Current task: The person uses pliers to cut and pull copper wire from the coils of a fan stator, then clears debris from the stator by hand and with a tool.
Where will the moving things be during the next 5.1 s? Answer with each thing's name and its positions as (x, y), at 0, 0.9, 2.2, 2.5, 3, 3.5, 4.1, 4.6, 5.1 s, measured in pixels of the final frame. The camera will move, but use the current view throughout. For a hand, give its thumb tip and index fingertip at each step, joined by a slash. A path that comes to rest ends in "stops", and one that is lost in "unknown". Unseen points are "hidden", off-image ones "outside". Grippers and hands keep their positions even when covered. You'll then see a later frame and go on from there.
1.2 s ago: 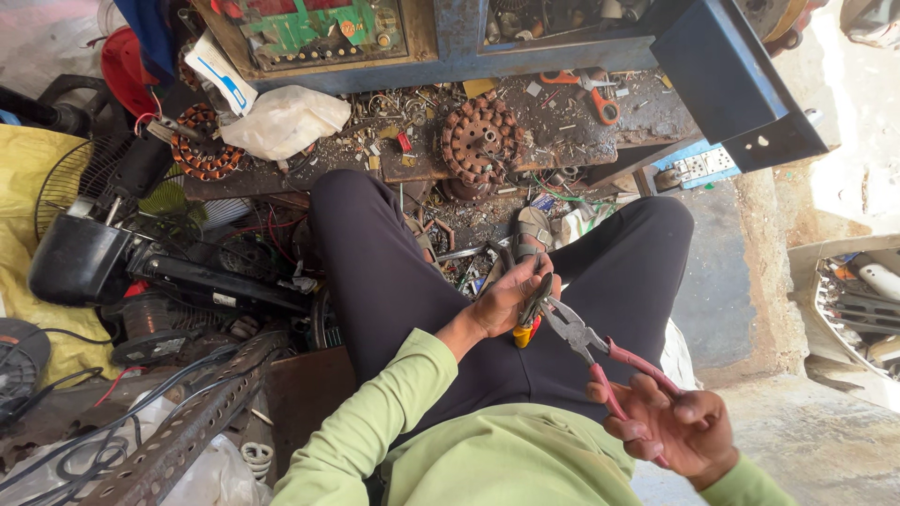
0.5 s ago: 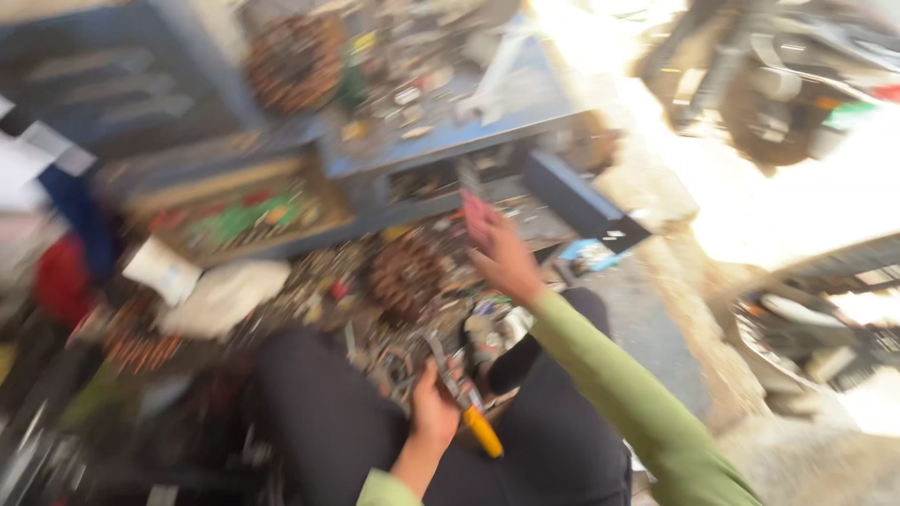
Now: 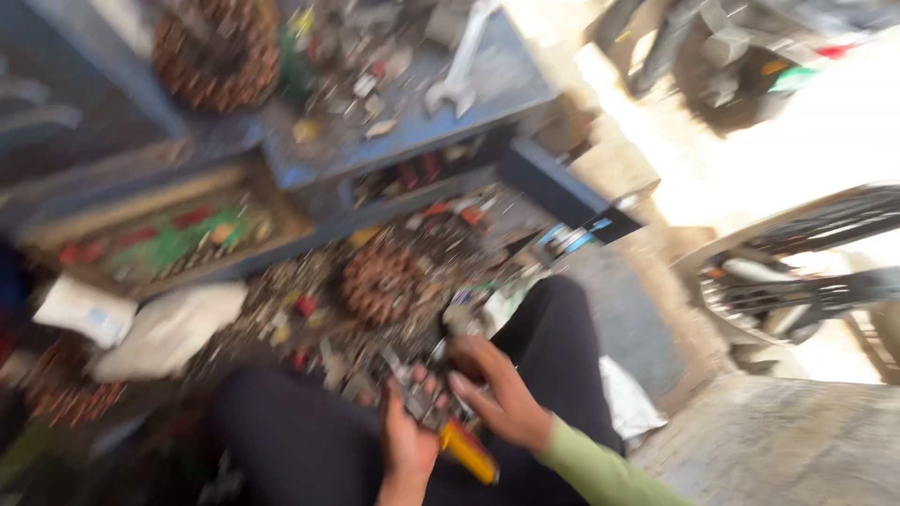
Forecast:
tin snips with yellow and red handles: (442, 422) (445, 420) (408, 493) outside hidden hidden (372, 490) (389, 467) (373, 497)
left hand: (387, 380)/(407, 365) (401, 382)/(403, 369) (349, 440)/(370, 431) outside (312, 460)/(323, 465) (300, 476)/(315, 480) (334, 457)/(351, 453) (346, 445)/(350, 426) (311, 480)/(314, 453)
right hand: (454, 383)/(450, 353) (457, 448)/(467, 435) (472, 500)/(464, 467) (478, 338)/(481, 338) (447, 369)/(450, 368) (438, 401)/(440, 399) (487, 338)/(480, 306) (411, 366)/(410, 340) outside/(383, 497)

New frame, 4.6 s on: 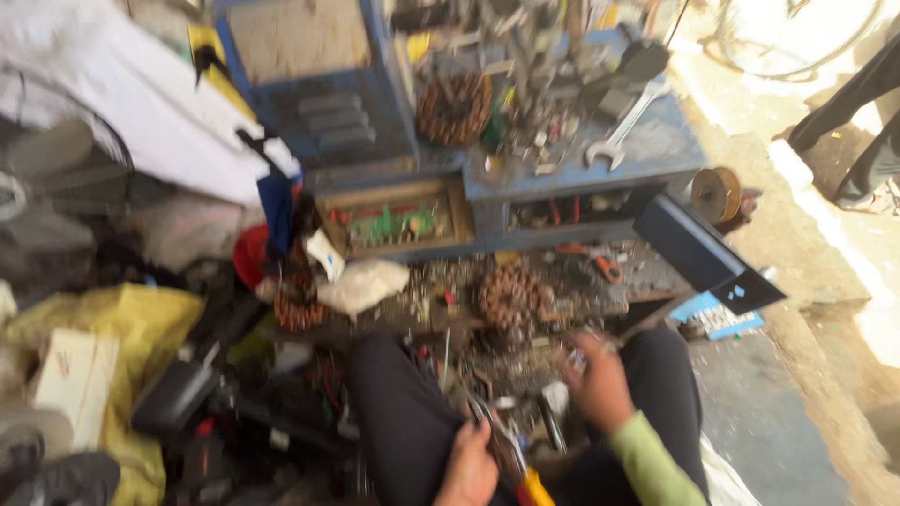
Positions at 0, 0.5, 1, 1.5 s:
tin snips with yellow and red handles: (512, 458) (504, 456) (493, 464) (516, 480)
left hand: (483, 422)/(489, 411) (466, 416)/(471, 400) (448, 424)/(452, 410) (479, 431)/(489, 418)
right hand: (561, 362)/(567, 339) (513, 475)/(509, 465) (510, 478)/(502, 463) (530, 503)/(513, 489)

